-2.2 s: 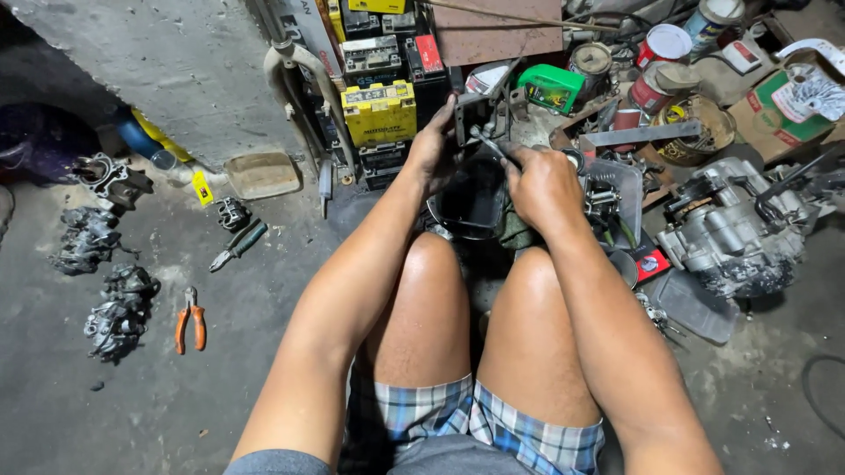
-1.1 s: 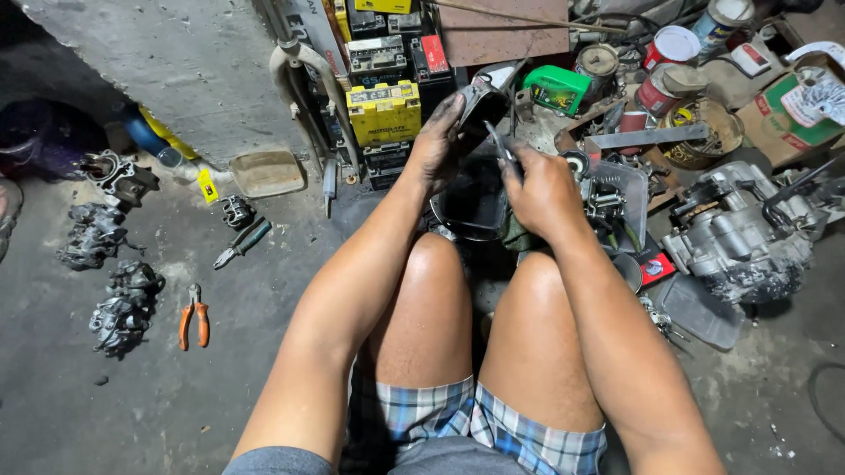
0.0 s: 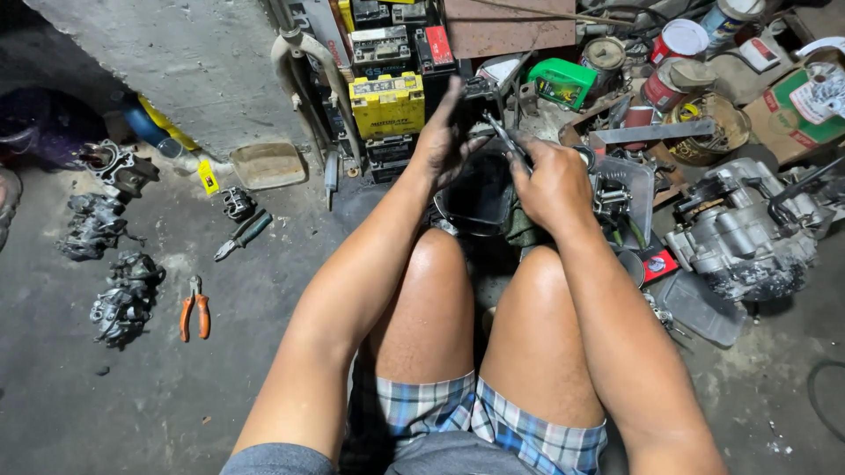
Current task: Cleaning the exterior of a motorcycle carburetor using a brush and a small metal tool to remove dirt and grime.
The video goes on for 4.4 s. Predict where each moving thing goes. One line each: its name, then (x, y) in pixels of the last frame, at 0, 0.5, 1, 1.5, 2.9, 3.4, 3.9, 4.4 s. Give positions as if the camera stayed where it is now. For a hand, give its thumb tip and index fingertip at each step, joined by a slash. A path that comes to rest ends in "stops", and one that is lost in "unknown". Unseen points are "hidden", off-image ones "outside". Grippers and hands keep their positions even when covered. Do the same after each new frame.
small metal carburetor body: (478, 106) (487, 113) (487, 105) (489, 111) (474, 110) (474, 122) (481, 122) (481, 123)
toothbrush with dark handle: (512, 145) (512, 152) (517, 149) (521, 139) (556, 152) (530, 147) (527, 156) (536, 146)
left hand: (455, 85)/(468, 76) (473, 98)/(488, 101) (470, 100)/(484, 102) (469, 100)/(483, 102) (449, 88)/(468, 100) (487, 87)/(472, 110) (485, 101)/(478, 108) (478, 103)/(476, 108)
right hand: (518, 162)/(520, 139) (518, 164)/(521, 147) (523, 164)/(529, 146) (532, 160)/(533, 136) (561, 165)/(571, 147) (553, 170)/(553, 154) (541, 173)/(539, 159) (543, 162)/(544, 149)

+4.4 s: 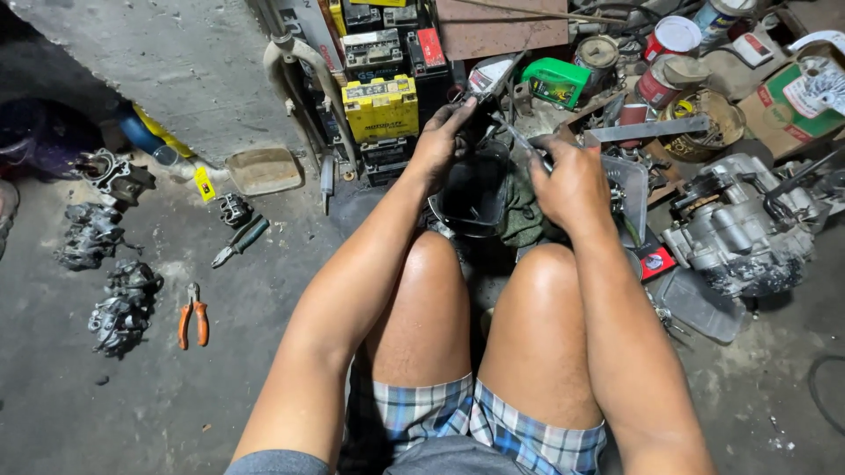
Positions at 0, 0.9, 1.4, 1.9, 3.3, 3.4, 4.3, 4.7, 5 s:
small metal carburetor body: (474, 124) (470, 110) (467, 111) (454, 110) (466, 128) stops
toothbrush with dark handle: (528, 146) (519, 147) (512, 161) (539, 145) (504, 149) (502, 150) (520, 146) stops
left hand: (470, 104)/(469, 109) (458, 99)/(462, 102) (464, 104)/(465, 91) (456, 103)/(444, 91) (458, 90)/(460, 124) (453, 87)/(461, 124) (448, 102)/(459, 107) (445, 101)/(458, 103) (436, 101)/(446, 102)
right hand: (536, 162)/(537, 149) (534, 163)/(540, 147) (522, 172)/(524, 157) (551, 166)/(557, 152) (528, 169)/(527, 163) (526, 168)/(524, 164) (530, 158)/(528, 156) stops

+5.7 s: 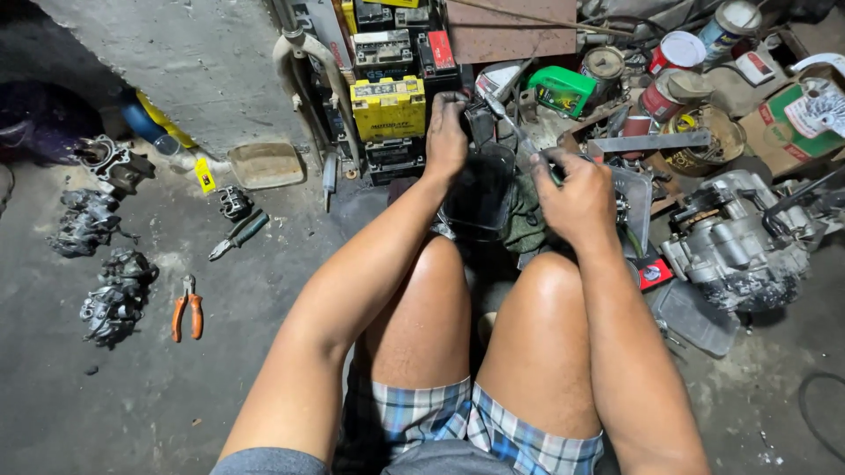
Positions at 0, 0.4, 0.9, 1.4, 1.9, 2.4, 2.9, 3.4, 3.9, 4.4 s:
small metal carburetor body: (475, 123) (477, 125) (476, 124) (475, 124) (472, 124) (467, 122) (466, 120) (464, 119) (454, 120) (465, 123)
toothbrush with dark handle: (526, 142) (520, 155) (525, 149) (527, 145) (527, 143) (511, 154) (510, 158) (515, 157) (522, 162) (514, 209)
left hand: (459, 101)/(467, 98) (460, 101)/(464, 97) (459, 103)/(465, 99) (459, 104)/(467, 98) (454, 102)/(463, 98) (441, 107)/(458, 103) (437, 103)/(454, 99) (438, 95)/(450, 97) (421, 88)/(444, 93) (447, 85)/(474, 92)
right hand: (538, 162)/(540, 161) (535, 173)/(534, 169) (539, 169)/(539, 164) (542, 168)/(543, 163) (542, 167)/(543, 163) (528, 174)/(530, 169) (524, 179)/(527, 169) (525, 174)/(526, 167) (525, 170)/(525, 167) (535, 217)/(532, 199)

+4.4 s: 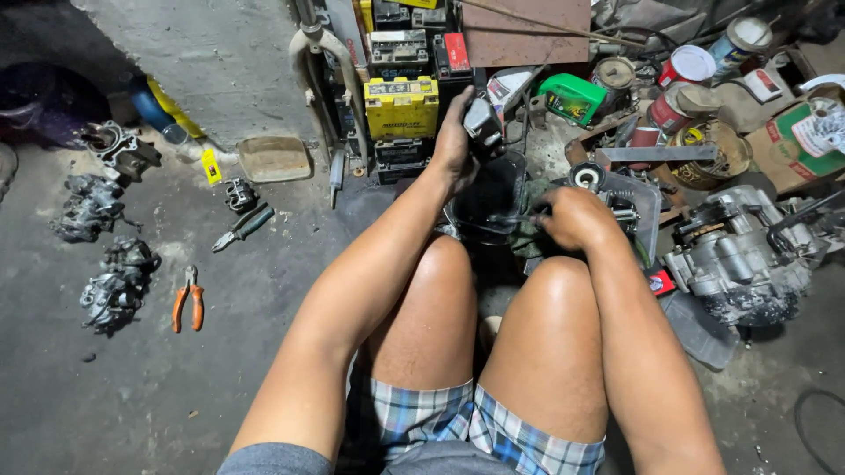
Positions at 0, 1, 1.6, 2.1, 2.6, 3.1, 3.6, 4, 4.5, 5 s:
small metal carburetor body: (482, 127) (489, 108) (492, 110) (492, 114) (485, 112) (495, 110) (488, 109) (502, 114) (499, 120) (497, 148)
toothbrush with dark handle: (524, 215) (550, 152) (552, 156) (551, 147) (549, 152) (555, 142) (551, 145) (559, 141) (560, 150) (535, 215)
left hand: (467, 89)/(492, 97) (483, 89)/(489, 87) (489, 96)/(488, 87) (495, 92)/(489, 83) (489, 94)/(479, 88) (492, 91)/(486, 86) (490, 98)/(486, 98) (507, 116)/(497, 88) (517, 132)/(497, 89) (509, 159)/(502, 119)
right hand: (545, 223)/(543, 206) (562, 162)/(555, 172) (560, 168)/(555, 173) (569, 165)/(567, 170) (566, 168)/(567, 171) (576, 162)/(573, 169) (567, 158)/(560, 166) (577, 160)/(573, 169) (574, 164)/(577, 168) (549, 216)/(555, 209)

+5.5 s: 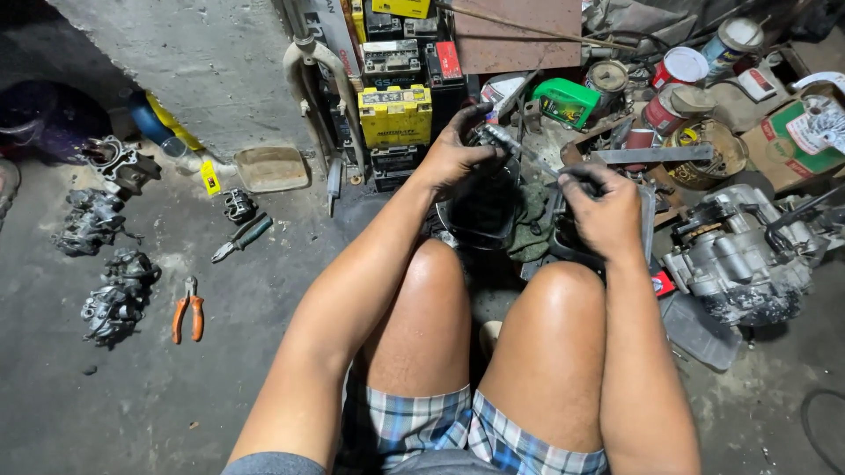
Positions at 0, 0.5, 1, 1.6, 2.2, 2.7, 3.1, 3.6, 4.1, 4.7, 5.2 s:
small metal carburetor body: (483, 140) (487, 140) (488, 139) (499, 140) (497, 141) (496, 137) (501, 138) (498, 136) stops
toothbrush with dark handle: (540, 164) (543, 167) (549, 164) (556, 142) (543, 166) (542, 167) (544, 166) (543, 162) (545, 171) (548, 164) (555, 160)
left hand: (503, 153)/(489, 108) (500, 161)/(490, 108) (505, 159)/(492, 109) (517, 166)/(510, 114) (512, 167)/(500, 127) (516, 158)/(501, 119) (518, 160)/(505, 119) (519, 160)/(503, 121) (516, 158)/(502, 119) stops

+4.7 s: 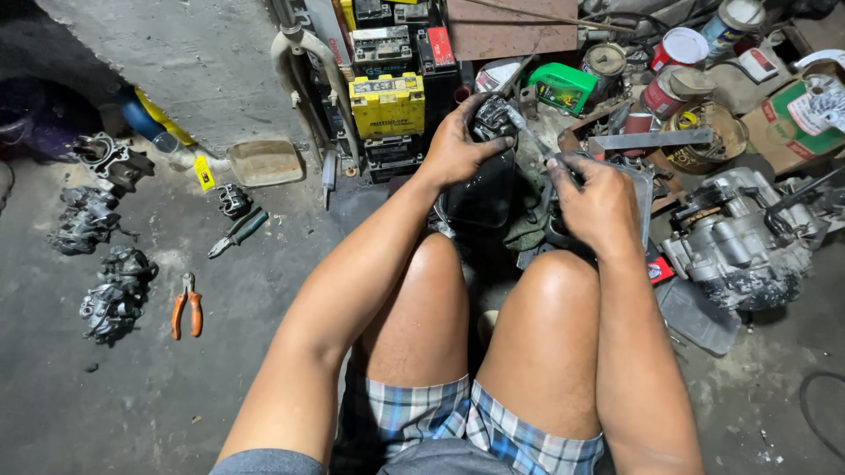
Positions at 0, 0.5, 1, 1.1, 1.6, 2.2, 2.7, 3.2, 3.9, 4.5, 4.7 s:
small metal carburetor body: (492, 119) (492, 116) (495, 117) (494, 117) (494, 119) (494, 124) (491, 123) (485, 127) (496, 136) (493, 129) (493, 128)
toothbrush with dark handle: (544, 149) (551, 145) (550, 151) (547, 152) (546, 152) (543, 159) (548, 181) (542, 179) (535, 160) (537, 155) (549, 149)
left hand: (514, 145)/(498, 101) (515, 142)/(496, 97) (516, 144)/(498, 99) (514, 144)/(496, 99) (518, 146)/(501, 102) (509, 148)/(495, 106) (505, 153)/(495, 101) (497, 155)/(483, 113) (499, 160)/(497, 118) (500, 154)/(491, 118) (501, 152)/(490, 118)
right hand: (560, 170)/(560, 166) (567, 168)/(569, 155) (560, 172)/(565, 160) (560, 177)/(562, 165) (560, 168)/(560, 167) (556, 175)/(553, 177) (556, 198)/(563, 183) (550, 198)/(556, 186) (557, 178)/(559, 168) (557, 174)/(559, 165) (567, 169)/(569, 163)

